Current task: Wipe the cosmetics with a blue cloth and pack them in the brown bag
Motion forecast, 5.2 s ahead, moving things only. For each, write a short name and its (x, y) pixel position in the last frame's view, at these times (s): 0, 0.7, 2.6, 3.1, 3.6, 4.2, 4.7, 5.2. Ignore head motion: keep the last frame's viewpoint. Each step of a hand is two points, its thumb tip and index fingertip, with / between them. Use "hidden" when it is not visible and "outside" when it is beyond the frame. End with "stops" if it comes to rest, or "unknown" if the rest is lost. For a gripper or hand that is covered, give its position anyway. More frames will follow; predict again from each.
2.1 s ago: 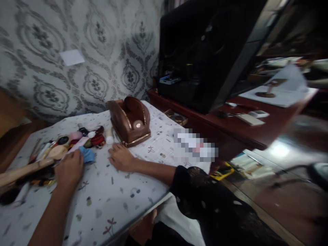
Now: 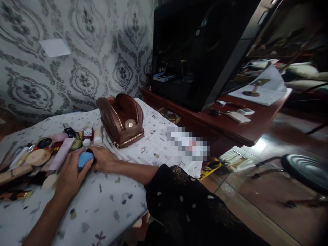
blue cloth: (85, 159) (80, 158) hidden hidden hidden (71, 162) stops
dark red jar with rose-gold lid: (91, 157) (89, 157) (86, 160) (86, 159) (90, 156) (89, 160) (91, 160) (88, 166)
left hand: (90, 159)/(86, 148) (84, 156)/(80, 148) unknown
right hand: (88, 167)/(85, 150) (83, 169)/(85, 151) (80, 171)/(76, 150) (80, 171)/(82, 156) (84, 169)/(81, 153) (83, 169)/(85, 153) (85, 175)/(80, 155) (82, 177)/(82, 160)

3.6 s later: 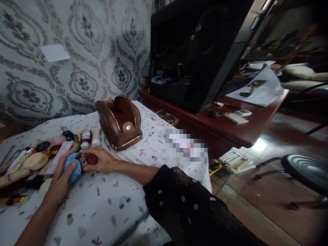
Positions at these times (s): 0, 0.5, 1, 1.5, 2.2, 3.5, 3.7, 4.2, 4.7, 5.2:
dark red jar with rose-gold lid: (88, 160) (85, 163) (87, 164) (85, 169) (86, 167) (84, 169) (86, 167) (84, 170) stops
right hand: (81, 173)/(78, 157) (80, 173)/(82, 156) (82, 179)/(77, 159) (79, 181)/(79, 164) (86, 179)/(83, 159) (87, 175)/(78, 159) (84, 178)/(81, 158) (84, 181)/(77, 162) (83, 183)/(76, 167) (83, 183)/(80, 164)

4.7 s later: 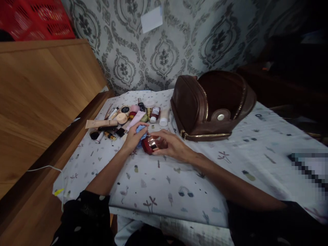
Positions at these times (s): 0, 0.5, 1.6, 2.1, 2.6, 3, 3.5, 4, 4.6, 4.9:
blue cloth: (141, 132) (145, 133) (148, 132) (147, 133) (153, 131) (144, 133) (148, 137) (155, 140) (148, 134) (156, 113)
dark red jar with rose-gold lid: (153, 144) (152, 143) (158, 136) (156, 132) (163, 133) (156, 128) (162, 128) (162, 137) (163, 131) (184, 109)
left hand: (149, 127)/(148, 126) (151, 129)/(152, 129) (154, 136)/(154, 123) (152, 131)/(152, 122) (160, 139)/(158, 122) (154, 130)/(151, 120) (153, 130)/(156, 125) (159, 137)/(160, 135) (151, 129)/(153, 127) (158, 107)/(164, 101)
right hand: (152, 152)/(148, 135) (151, 151)/(151, 134) (155, 137)/(158, 132) (158, 132)/(159, 126) (162, 126)/(161, 128) (157, 135)/(158, 129) (158, 134)/(165, 128) (157, 144)/(156, 129) (155, 140)/(159, 119) (171, 124)/(181, 98)

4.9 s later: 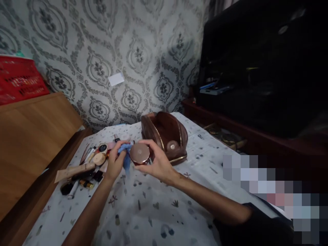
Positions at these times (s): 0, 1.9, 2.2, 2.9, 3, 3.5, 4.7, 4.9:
blue cloth: (125, 154) (138, 151) (133, 169) (133, 178) (134, 178) (137, 162) (127, 172) (129, 175)
dark red jar with rose-gold lid: (140, 154) hidden hidden (155, 130) stops
left hand: (126, 149)/(130, 143) (135, 138)/(142, 126) (137, 148)/(138, 146) (140, 159)/(138, 151) (140, 159)/(138, 151) (140, 161)/(137, 153) (131, 154)/(127, 154) (130, 155)/(127, 155)

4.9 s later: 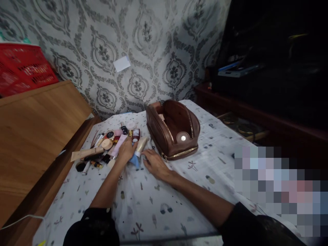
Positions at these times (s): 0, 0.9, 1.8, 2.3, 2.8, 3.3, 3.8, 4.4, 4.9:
blue cloth: (135, 159) (136, 161) (128, 155) (132, 151) (137, 155) (132, 152) (129, 153) (122, 156) (134, 159)
cream tube with white cap: (141, 146) (138, 145) (139, 153) (146, 157) (145, 157) (142, 155) (141, 154) (137, 155) (136, 148)
left hand: (136, 141)/(133, 141) (130, 148)/(128, 142) (125, 149)/(127, 142) (129, 154)/(135, 147) (136, 158)/(141, 153) (130, 155)/(136, 148) (126, 153)/(132, 147) (118, 148)/(121, 143) (129, 147)/(137, 147)
right hand: (144, 160)/(140, 157) (139, 155)/(140, 149) (139, 166)/(138, 155) (142, 163)/(139, 154) (144, 162)/(144, 156) (140, 158)/(142, 153) (140, 160)/(140, 153) (139, 160)/(142, 153) (140, 155)/(143, 154)

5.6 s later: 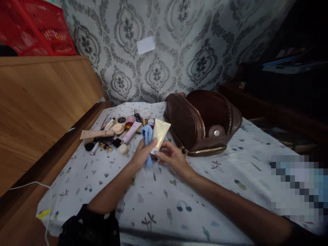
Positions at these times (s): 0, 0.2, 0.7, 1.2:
blue cloth: (148, 139) (146, 138) (138, 135) (140, 135)
left hand: (156, 139)/(157, 140) (152, 136)/(153, 143) (142, 127)/(147, 133) (148, 134)/(147, 138)
right hand: (155, 151)/(158, 149) (163, 142)/(164, 141) (162, 144)/(165, 138) (165, 141)/(167, 138)

